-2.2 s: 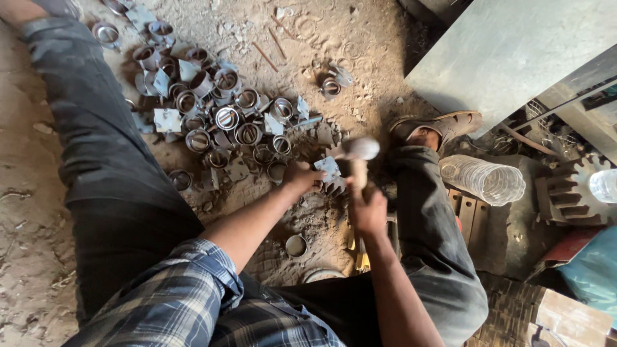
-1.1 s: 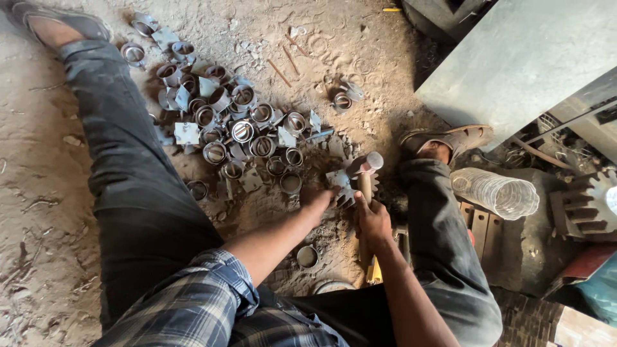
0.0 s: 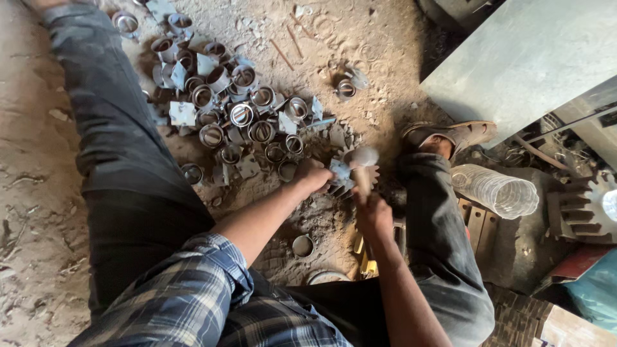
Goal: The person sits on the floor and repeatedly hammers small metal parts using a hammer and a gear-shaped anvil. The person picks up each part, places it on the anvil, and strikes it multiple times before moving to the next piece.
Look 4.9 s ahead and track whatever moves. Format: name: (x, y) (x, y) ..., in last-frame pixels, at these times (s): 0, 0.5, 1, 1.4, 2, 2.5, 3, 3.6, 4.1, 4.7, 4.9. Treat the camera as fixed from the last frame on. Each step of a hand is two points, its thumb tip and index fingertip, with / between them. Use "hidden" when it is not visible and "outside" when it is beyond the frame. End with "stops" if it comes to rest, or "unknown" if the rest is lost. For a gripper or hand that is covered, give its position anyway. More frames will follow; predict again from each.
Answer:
wooden-handled hammer: (362, 174) (356, 172) (370, 176) (376, 171) (357, 175) (359, 173) (362, 171) (361, 170) (380, 166) (382, 169) (357, 174)
left hand: (335, 176)/(329, 181) (336, 178)/(325, 172) (333, 169)/(331, 171) (335, 171)/(330, 166) (330, 178)/(329, 176) (333, 177)/(329, 179) (333, 177)/(330, 177) (331, 174)/(322, 170) (332, 172)/(329, 172) (333, 170)/(330, 165) (331, 172)/(328, 171)
right hand: (357, 186)/(361, 200) (350, 188)/(350, 204) (361, 192)/(357, 202) (369, 188)/(364, 205) (353, 189)/(349, 210) (356, 183)/(356, 203) (359, 182)/(357, 202) (352, 184)/(352, 204) (368, 179)/(366, 195) (374, 181)/(369, 199) (354, 187)/(357, 205)

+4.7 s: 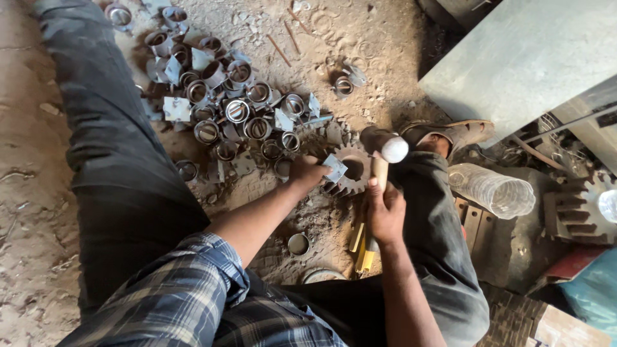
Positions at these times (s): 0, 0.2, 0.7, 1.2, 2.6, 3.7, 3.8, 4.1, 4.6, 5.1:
wooden-handled hammer: (380, 168) (354, 172) (354, 171) (380, 172) (385, 164) (359, 172) (361, 171) (363, 171) (386, 173) (384, 166)
left hand: (331, 168)/(328, 163) (329, 170)/(326, 169) (330, 176)/(329, 177) (331, 172)/(327, 178) (329, 172)/(321, 175) (330, 173)/(333, 158) (332, 169)/(327, 167) (330, 172)/(323, 168) (332, 166)/(328, 164) (331, 167)/(330, 166)
right hand: (372, 180)/(366, 198) (352, 185)/(355, 203) (349, 185)/(353, 204) (372, 182)/(365, 193) (380, 180)/(371, 195) (353, 188)/(356, 204) (354, 186)/(356, 206) (355, 185)/(357, 205) (372, 183)/(367, 194) (372, 182)/(367, 195)

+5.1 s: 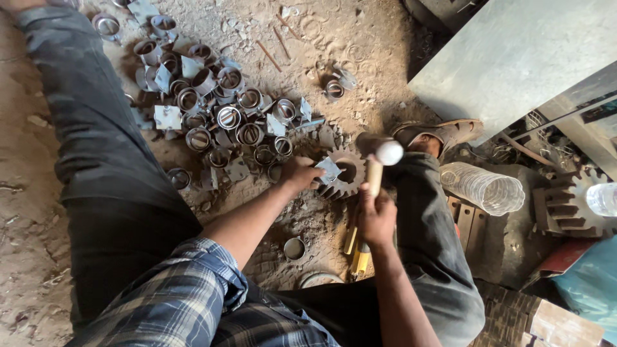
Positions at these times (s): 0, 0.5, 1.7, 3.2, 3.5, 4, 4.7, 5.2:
wooden-handled hammer: (375, 170) (348, 171) (367, 173) (346, 176) (366, 172) (344, 173) (368, 170) (364, 169)
left hand: (323, 171)/(322, 170) (321, 173)/(318, 171) (319, 174)/(310, 170) (316, 178)/(312, 179) (320, 179)/(314, 180) (317, 177)/(317, 177) stops
right hand: (364, 185)/(359, 199) (339, 190)/(348, 207) (362, 182)/(359, 194) (341, 190)/(344, 205) (357, 184)/(353, 197) (341, 187)/(348, 201) (359, 181)/(355, 192) (354, 183)/(353, 190)

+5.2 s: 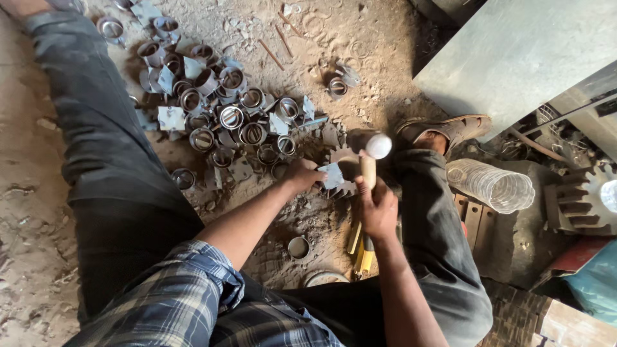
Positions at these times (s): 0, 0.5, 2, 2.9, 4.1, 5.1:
wooden-handled hammer: (368, 166) (356, 169) (355, 176) (348, 176) (350, 181) (355, 185)
metal ring part with square plate: (330, 175) (328, 171) (322, 71) stops
metal ring part with square plate: (308, 108) (308, 108) (306, 106) (306, 157) (307, 201) (288, 171)
left hand: (324, 176)/(323, 172) (321, 173)/(318, 174) (307, 105)/(295, 89) (304, 157)/(297, 146) (301, 186)/(302, 187) (200, 178)/(193, 169)
right hand: (358, 180)/(357, 187) (351, 185)/(355, 202) (348, 190)/(350, 205) (342, 189)/(348, 205) (342, 196)/(347, 212) (348, 202)/(352, 217)

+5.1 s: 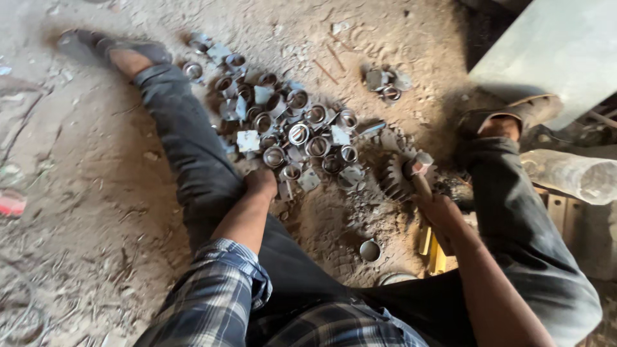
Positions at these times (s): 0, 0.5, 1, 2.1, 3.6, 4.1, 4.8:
wooden-handled hammer: (419, 180) (421, 177) (418, 176) (417, 174) (476, 158) (471, 174) (424, 176)
metal ring part with square plate: hidden hidden (316, 180) (366, 187) (388, 168) (391, 169) (392, 172)
left hand: (274, 189)/(267, 182) (273, 188)/(269, 184) (313, 174)/(311, 178) (368, 190)/(369, 180) (385, 172)/(374, 161) (387, 175)/(383, 174) (387, 177)/(381, 173)
right hand: (414, 197)/(421, 212) (415, 196)/(420, 200) (411, 195)/(414, 205) (410, 194)/(421, 203) (463, 166)/(457, 159) (459, 177)/(450, 183) (421, 174)/(422, 175)

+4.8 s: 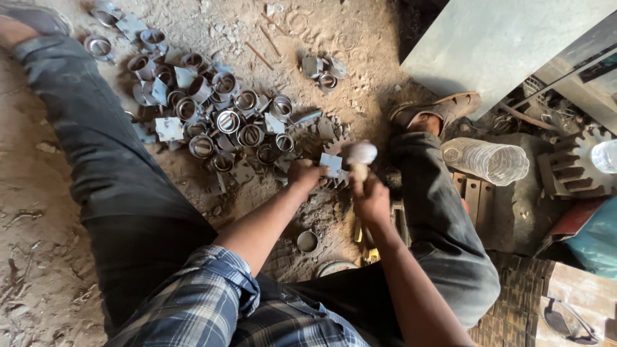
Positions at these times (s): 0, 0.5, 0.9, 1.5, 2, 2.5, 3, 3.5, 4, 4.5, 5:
wooden-handled hammer: (359, 170) (365, 167) (350, 166) (372, 165) (375, 162) (371, 159) (352, 167) (385, 157) (372, 163) (353, 164) (351, 166)
left hand: (325, 170)/(320, 166) (324, 170)/(320, 169) (326, 173)/(320, 171) (327, 170)/(319, 180) (329, 171)/(319, 179) (324, 172)/(322, 172) (326, 173)/(318, 171) (327, 170)/(326, 168) (325, 174)/(322, 172) (328, 170)/(323, 164) (324, 174)/(324, 173)
right hand: (356, 168)/(357, 169) (355, 174)/(359, 180) (344, 175)/(355, 186) (362, 167)/(361, 169) (366, 169)/(365, 164) (363, 171)/(361, 179) (347, 179)/(355, 191) (375, 167)/(371, 167) (364, 170)/(365, 186) (348, 181)/(358, 189) (349, 179)/(356, 191)

